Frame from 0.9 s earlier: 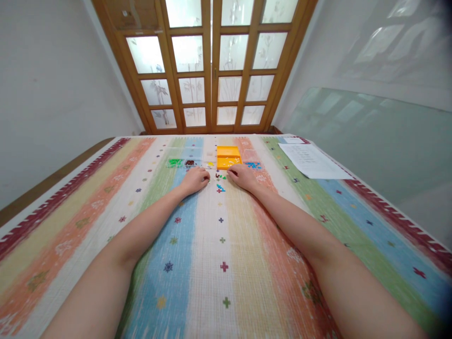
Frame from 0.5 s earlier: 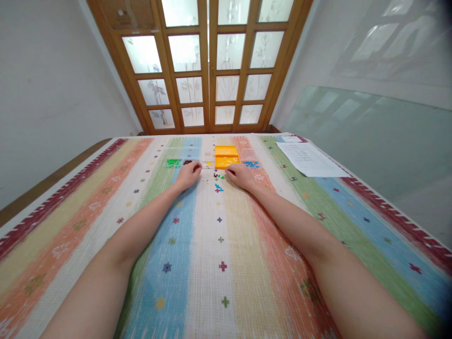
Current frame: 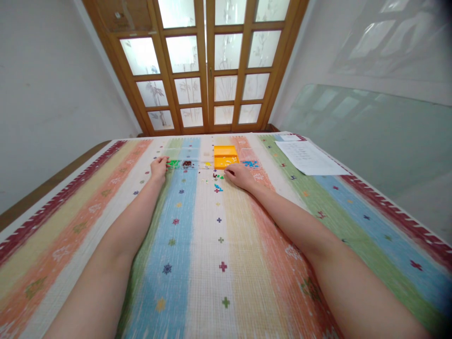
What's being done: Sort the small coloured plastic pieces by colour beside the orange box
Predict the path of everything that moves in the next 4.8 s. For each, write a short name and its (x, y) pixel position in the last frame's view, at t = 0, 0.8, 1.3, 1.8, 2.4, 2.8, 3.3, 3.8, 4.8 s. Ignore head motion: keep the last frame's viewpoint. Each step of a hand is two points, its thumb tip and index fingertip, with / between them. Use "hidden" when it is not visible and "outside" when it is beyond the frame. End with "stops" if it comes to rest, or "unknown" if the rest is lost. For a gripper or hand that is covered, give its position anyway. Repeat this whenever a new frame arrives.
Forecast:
small brown plastic piece: (199, 171) (199, 171) (195, 171) (186, 163) hidden hidden hidden hidden hidden
left hand: (168, 159)/(169, 158) (198, 175)/(200, 172) (196, 174)/(197, 174) (185, 165)/(186, 163) (200, 175)/(203, 173) (202, 180)/(206, 177) (203, 179)/(206, 178) (203, 179)/(207, 179) (223, 193)/(227, 187)
right hand: (226, 172)/(226, 176) (223, 173)/(223, 177) (224, 173)/(224, 176) (224, 174)/(223, 176) (223, 179)/(221, 179) (223, 180)/(221, 180) (222, 178)/(222, 180) (219, 178)/(217, 180) (225, 174)/(221, 175)

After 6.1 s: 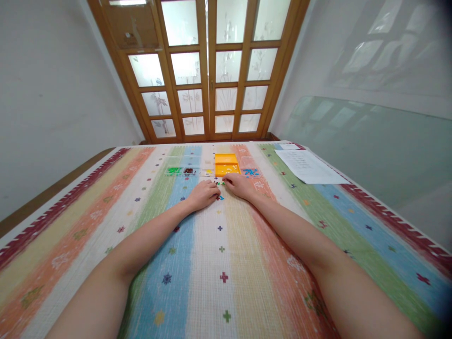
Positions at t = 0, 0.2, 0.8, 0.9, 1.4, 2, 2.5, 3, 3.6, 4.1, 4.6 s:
small blue plastic piece: hidden hidden hidden hidden hidden (216, 193) (206, 174) (207, 175) (217, 181) (218, 180) (245, 170)
left hand: (218, 195)/(220, 197) (217, 193)/(221, 194) (217, 192)/(220, 194) (217, 193)/(220, 194) (217, 195)/(219, 196) (216, 193)/(219, 195) (206, 175)/(207, 173) (206, 177)/(207, 176) (217, 183)/(217, 182) (216, 183)/(217, 183) (218, 192)/(220, 193)
right hand: (226, 182)/(222, 182) (226, 182)/(222, 183) (226, 182)/(222, 182) (226, 182)/(222, 182) (226, 182)/(222, 182) (226, 182)/(222, 182) (226, 182)/(222, 183) (226, 182)/(222, 183) (219, 186)/(218, 187) (221, 184)/(221, 184) (247, 167)/(247, 169)

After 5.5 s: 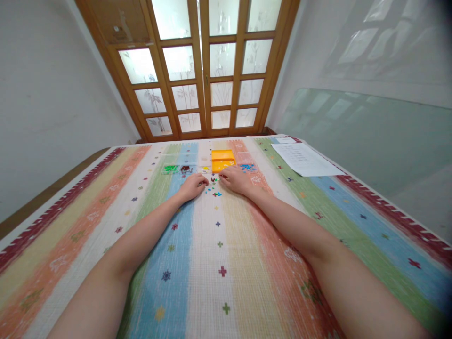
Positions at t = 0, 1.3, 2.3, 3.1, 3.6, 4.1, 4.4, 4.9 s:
right hand: (222, 178)/(221, 179) (215, 187)/(216, 187) stops

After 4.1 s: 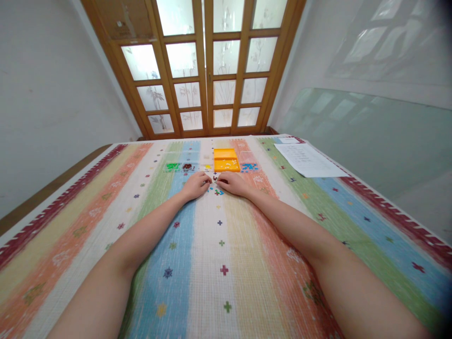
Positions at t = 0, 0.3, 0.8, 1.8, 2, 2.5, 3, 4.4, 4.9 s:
small green plastic piece: hidden hidden hidden hidden hidden (209, 177) (208, 178) (198, 166) (169, 162)
left hand: (208, 184)/(212, 184) (209, 184)/(212, 184) (210, 184)/(212, 184) (209, 184)/(212, 184) (209, 184)/(212, 184) (208, 179)/(210, 180) (206, 180)/(208, 181) (197, 169)/(199, 168) (168, 162)/(169, 160)
right hand: (218, 183)/(219, 187) (218, 183)/(219, 186) (218, 183)/(219, 186) (218, 183)/(219, 186) (218, 184)/(218, 187) (226, 171)/(227, 175) (228, 170)/(228, 174) (223, 176)/(223, 179) (224, 175)/(223, 177)

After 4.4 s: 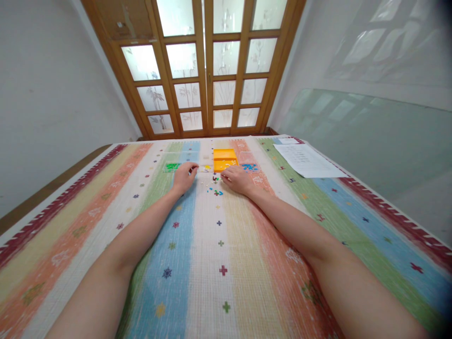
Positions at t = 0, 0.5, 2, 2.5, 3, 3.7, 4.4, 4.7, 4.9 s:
small green plastic piece: (198, 167) (168, 162) hidden hidden hidden hidden hidden hidden hidden
small white plastic piece: hidden hidden (220, 178) (232, 164) (234, 163) hidden hidden hidden hidden
small white plastic piece: hidden hidden hidden hidden hidden hidden (215, 176) (218, 176) (231, 165)
left hand: (196, 169)/(198, 168) (167, 162)/(169, 160) (202, 183)/(203, 184) (201, 183)/(203, 184) (200, 186)/(204, 187) (199, 188)/(201, 188) (215, 181)/(213, 181) stops
right hand: (222, 177)/(222, 180) (224, 175)/(222, 177) (222, 180)/(221, 181) (234, 167)/(232, 167) (237, 165)/(233, 162) (229, 172)/(224, 172) (218, 179)/(216, 181) (221, 177)/(221, 180) (232, 166)/(231, 168)

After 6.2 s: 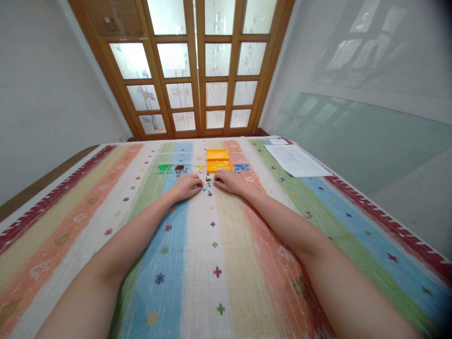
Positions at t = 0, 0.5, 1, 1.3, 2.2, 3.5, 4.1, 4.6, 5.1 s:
small blue plastic piece: (214, 182) (240, 161) hidden hidden hidden hidden hidden hidden hidden
small green plastic piece: hidden (210, 193) (210, 193) (209, 193) (209, 177) (164, 164) hidden hidden hidden
left hand: (202, 188)/(203, 189) (199, 188)/(202, 188) (198, 189)/(201, 189) (200, 188)/(201, 188) (209, 180)/(208, 182) (163, 162)/(165, 165) (199, 179)/(200, 181) (209, 192)/(213, 190) (212, 194)/(213, 194)
right hand: (216, 181)/(216, 183) (242, 161)/(239, 160) (221, 181)/(219, 183) (213, 195)/(214, 194) (210, 179)/(211, 182) (217, 180)/(215, 179) (212, 184)/(209, 184) (217, 179)/(213, 180) (217, 178)/(214, 178)

